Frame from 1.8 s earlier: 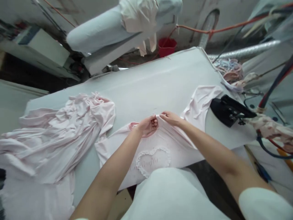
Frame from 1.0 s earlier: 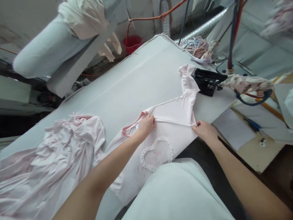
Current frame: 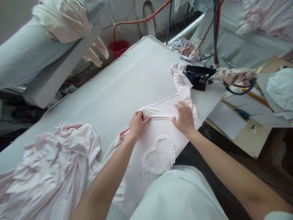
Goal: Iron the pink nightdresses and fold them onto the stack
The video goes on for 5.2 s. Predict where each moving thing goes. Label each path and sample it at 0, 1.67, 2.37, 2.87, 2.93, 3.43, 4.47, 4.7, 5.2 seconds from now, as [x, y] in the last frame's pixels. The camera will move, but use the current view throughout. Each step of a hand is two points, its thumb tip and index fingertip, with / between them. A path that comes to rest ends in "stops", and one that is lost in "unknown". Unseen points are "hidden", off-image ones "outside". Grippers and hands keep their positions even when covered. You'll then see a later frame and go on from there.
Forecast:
black steam iron: [198, 77] [191, 93] [153, 110] [141, 136] [135, 137] [162, 110] [157, 103] stops
pink nightdress with lace heart: [158, 136] [161, 132] [149, 150] [148, 155] [148, 155] [145, 152] [142, 150] [142, 154] [149, 149]
left hand: [149, 118]/[144, 117] [141, 108]/[140, 111] [119, 139]/[117, 137] [115, 139]/[116, 144] [115, 146]/[114, 151] [125, 152]/[128, 148] [123, 173]/[109, 175] [110, 176]/[95, 183] [122, 151]/[122, 144]
right hand: [181, 112]/[181, 101] [180, 103]/[184, 101] [137, 111]/[145, 110] [125, 146]/[132, 138] [120, 147]/[127, 139] [146, 112]/[157, 110] [133, 141]/[134, 143] [133, 146]/[118, 149] [160, 101]/[153, 92]

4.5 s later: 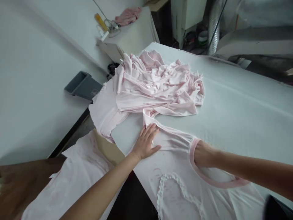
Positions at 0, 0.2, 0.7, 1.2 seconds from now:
black steam iron: [279, 210] [279, 210] [279, 210] [190, 153]
pink nightdress with lace heart: [185, 174] [184, 180] [189, 188] [179, 189]
left hand: [161, 146]/[159, 130] [158, 130]/[154, 118] [183, 146]/[190, 142] [174, 124]/[176, 124]
right hand: [193, 155]/[190, 154] [192, 165]/[189, 146] outside [182, 141]/[189, 144]

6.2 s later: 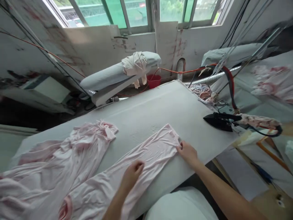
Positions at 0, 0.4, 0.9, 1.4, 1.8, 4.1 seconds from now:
black steam iron: [220, 121] [220, 121] [220, 121] [216, 129] [173, 143] [208, 121]
pink nightdress with lace heart: [124, 174] [136, 169] [143, 167] [146, 174] [135, 182] [147, 120]
right hand: [179, 147]/[182, 148] [178, 137]/[177, 136] [191, 140]/[193, 144] [207, 130]/[210, 128] [163, 137]/[166, 139] [186, 126]/[189, 129]

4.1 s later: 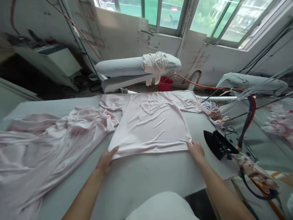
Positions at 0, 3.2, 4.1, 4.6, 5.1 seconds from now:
pink nightdress with lace heart: [152, 122] [148, 182] [158, 167] [162, 164] [162, 166]
left hand: [117, 147]/[116, 150] [122, 154]/[122, 148] [159, 135]/[160, 137] [161, 147]/[161, 146] [158, 147]/[154, 148]
right hand: [189, 142]/[191, 145] [139, 152]/[138, 155] [168, 140]/[170, 141] [198, 165]/[199, 164] [192, 172]/[194, 166]

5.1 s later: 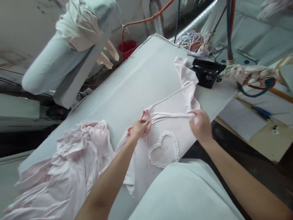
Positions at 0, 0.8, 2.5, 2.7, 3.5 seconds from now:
black steam iron: [206, 73] [206, 73] [210, 68] [198, 77] [159, 106]
pink nightdress with lace heart: [163, 131] [162, 130] [167, 127] [167, 125] [154, 143]
left hand: [151, 119]/[148, 122] [148, 107]/[147, 108] [145, 104]/[147, 106] [145, 105]/[147, 106] [127, 136]/[125, 133]
right hand: [191, 118]/[191, 111] [178, 124]/[184, 115] [199, 64]/[209, 66] unknown

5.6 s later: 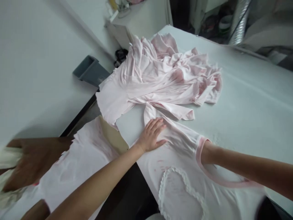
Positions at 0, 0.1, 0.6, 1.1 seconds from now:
black steam iron: [272, 211] [272, 211] [272, 211] [181, 158]
pink nightdress with lace heart: [185, 168] [188, 171] [193, 184] [193, 185]
left hand: [167, 140]/[166, 126] [166, 128]/[162, 114] [175, 141]/[181, 137] [205, 131]/[214, 117]
right hand: [197, 150]/[195, 149] [208, 157]/[201, 149] outside [166, 151]/[174, 155]

